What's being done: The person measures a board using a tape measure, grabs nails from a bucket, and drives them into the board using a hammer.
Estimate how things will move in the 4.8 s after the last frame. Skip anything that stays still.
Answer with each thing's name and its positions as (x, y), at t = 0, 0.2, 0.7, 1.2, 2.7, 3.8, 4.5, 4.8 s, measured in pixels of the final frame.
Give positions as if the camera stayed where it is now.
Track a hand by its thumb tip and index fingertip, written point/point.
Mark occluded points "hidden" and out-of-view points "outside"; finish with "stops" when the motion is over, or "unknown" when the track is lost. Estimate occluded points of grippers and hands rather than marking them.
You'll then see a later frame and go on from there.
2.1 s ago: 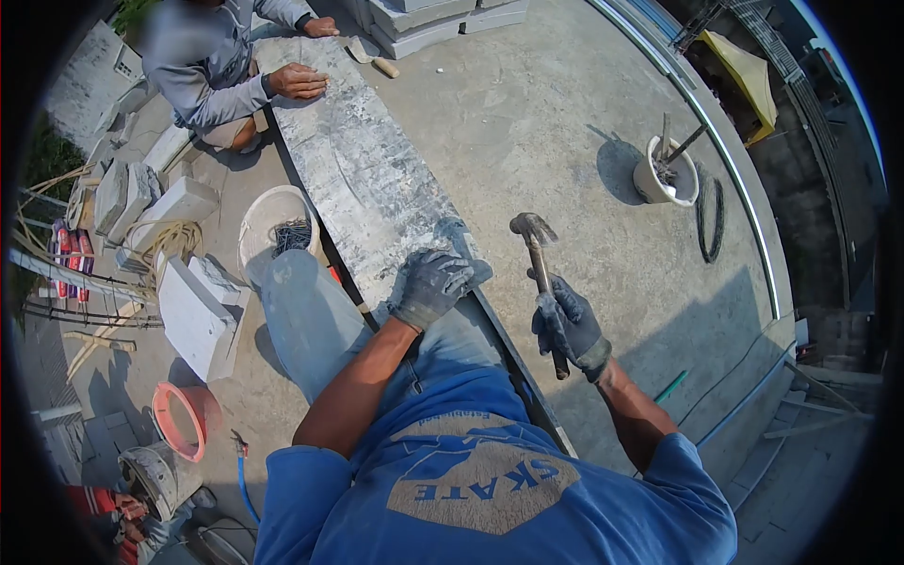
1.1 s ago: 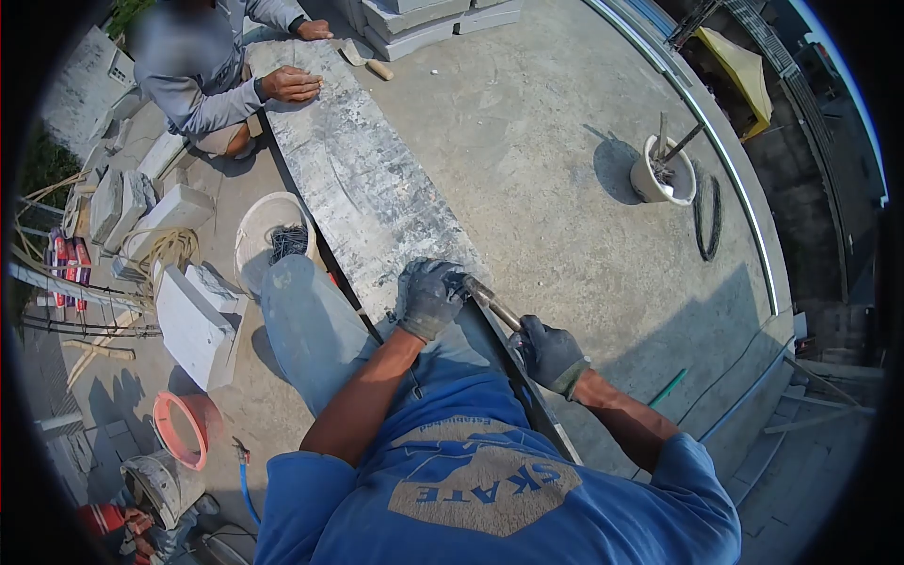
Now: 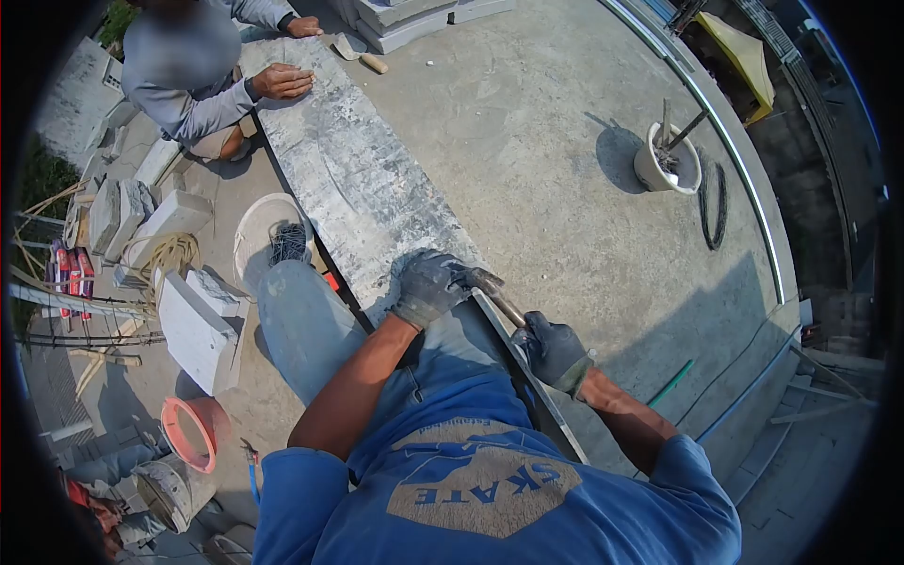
claw hammer: (501, 304) (517, 304) (543, 290) (513, 299) (503, 298) (536, 316) (504, 310) (573, 339)
left hand: (462, 279)/(460, 269) (464, 285)/(463, 273) (383, 289)/(332, 277) (388, 309)/(394, 295) (386, 302)/(394, 294) stops
right hand: (524, 340)/(527, 320) (528, 344)/(532, 322) (515, 329)/(540, 324) (491, 339)/(523, 324) (526, 332)/(527, 322) (524, 343)/(526, 326) (518, 333)/(526, 331) (518, 348)/(526, 346)

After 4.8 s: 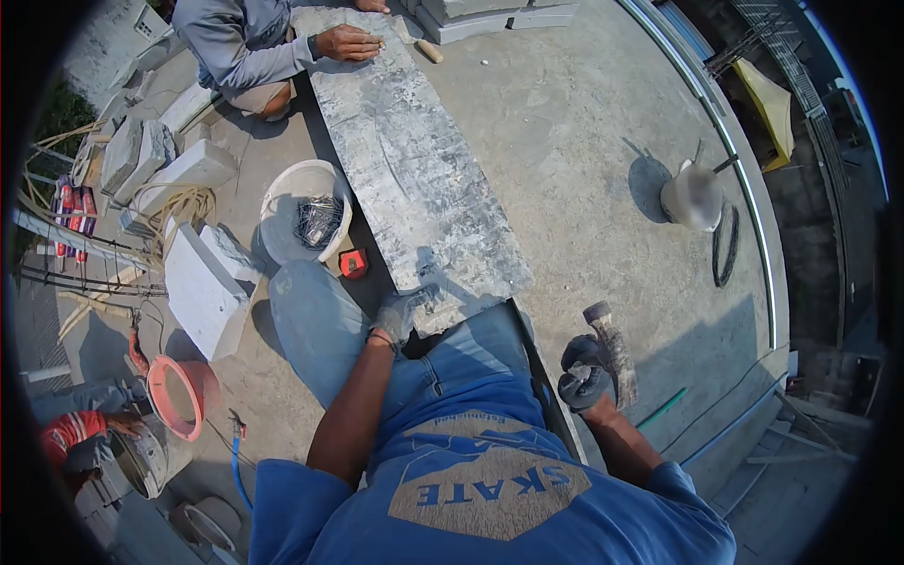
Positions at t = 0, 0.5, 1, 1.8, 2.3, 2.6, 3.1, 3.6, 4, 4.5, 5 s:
claw hammer: (609, 349) (538, 316) (540, 319) (539, 318) (539, 322) (536, 319) (537, 322) (538, 326) (536, 323) (536, 325) (504, 249)
handful of nails: hidden hidden hidden hidden hidden hidden hidden hidden hidden (316, 192) (373, 225)
left hand: (428, 290)/(430, 284) (431, 290)/(433, 285) (295, 200)/(293, 199) (328, 200)/(327, 197) (320, 201)/(323, 198) (328, 205)/(331, 198) (331, 207)/(331, 202) (328, 205)/(326, 205) (329, 210)/(329, 210) (323, 192)/(320, 190) (378, 218)/(376, 220)
right hand: (557, 352)/(564, 350) (545, 344)/(553, 341) (548, 345)/(549, 344) (542, 349)/(544, 345) (535, 346)/(540, 345) (533, 344)/(541, 345) (530, 345)/(541, 342) (536, 353)/(544, 348) (534, 346)/(543, 342) (535, 350)/(543, 345) (483, 282)/(479, 276)

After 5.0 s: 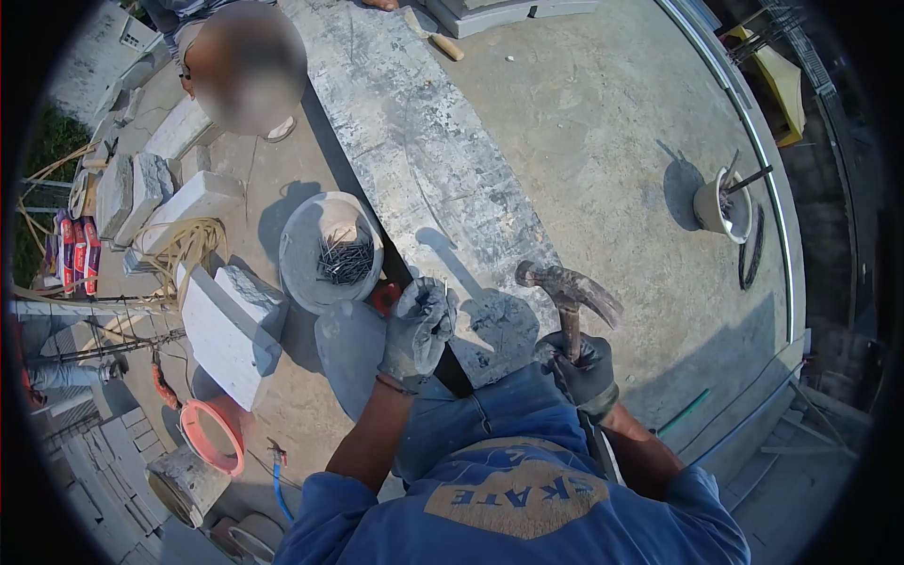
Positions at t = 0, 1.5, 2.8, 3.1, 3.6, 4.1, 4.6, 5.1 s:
claw hammer: (569, 318) (574, 346) (647, 346) (635, 348) (614, 334) (571, 285) (575, 286) (594, 291)
handful of nails: (429, 302) (555, 384) (509, 251) (504, 244) (512, 250) (510, 252) (506, 255) (488, 255)
left hand: (435, 295)/(431, 295) (555, 399)/(564, 383) (513, 251)/(507, 238) (508, 246)/(502, 230) (523, 252)/(520, 236) (518, 250)/(516, 241) (511, 248)/(514, 239) (505, 263)/(502, 238)
right hand: (549, 355)/(543, 346) (578, 388)/(579, 384) (632, 376)/(628, 383) (623, 377)/(617, 382) (610, 367)/(606, 372) (592, 329)/(595, 311) (590, 328)/(591, 315) (586, 325)/(587, 310)

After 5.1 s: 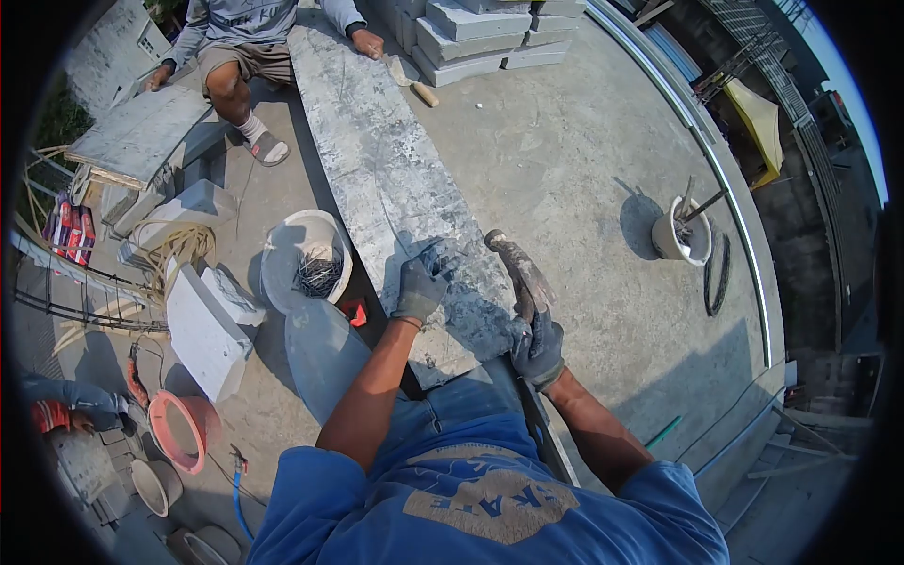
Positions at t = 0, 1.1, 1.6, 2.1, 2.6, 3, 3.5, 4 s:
claw hammer: (524, 287) (494, 282) (524, 282) (507, 281) stops
handful of nails: (435, 261) (404, 264) (414, 248) (422, 219) (404, 167) (408, 170) stops
left hand: (449, 268)/(448, 247) (408, 262)/(408, 244) (420, 246)/(408, 229) (430, 216)/(416, 208) (417, 164)/(417, 160) (411, 165)/(416, 161) (416, 164)/(420, 158) (417, 171)/(417, 161)

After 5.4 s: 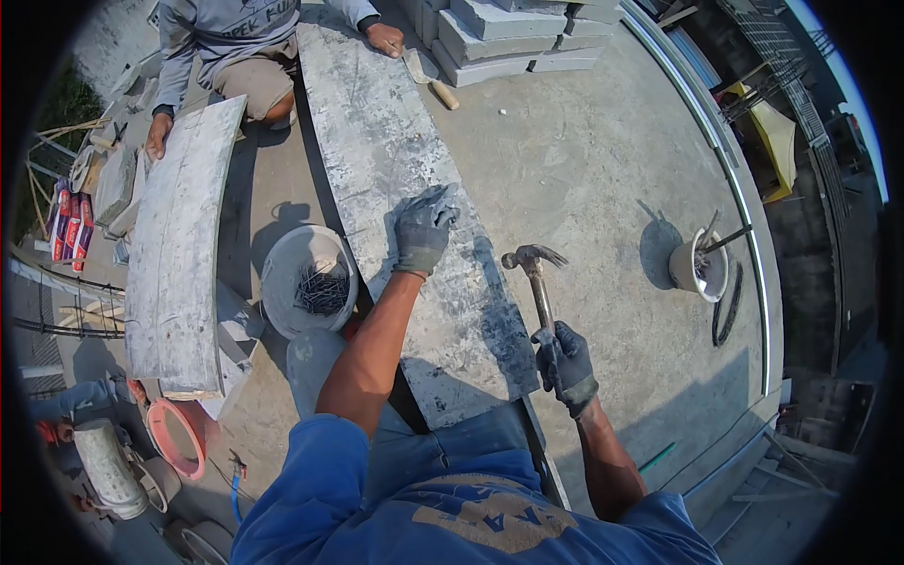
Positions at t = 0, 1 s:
claw hammer: (541, 297) (476, 233)
right hand: (544, 329)/(537, 342) (492, 273)/(499, 271)

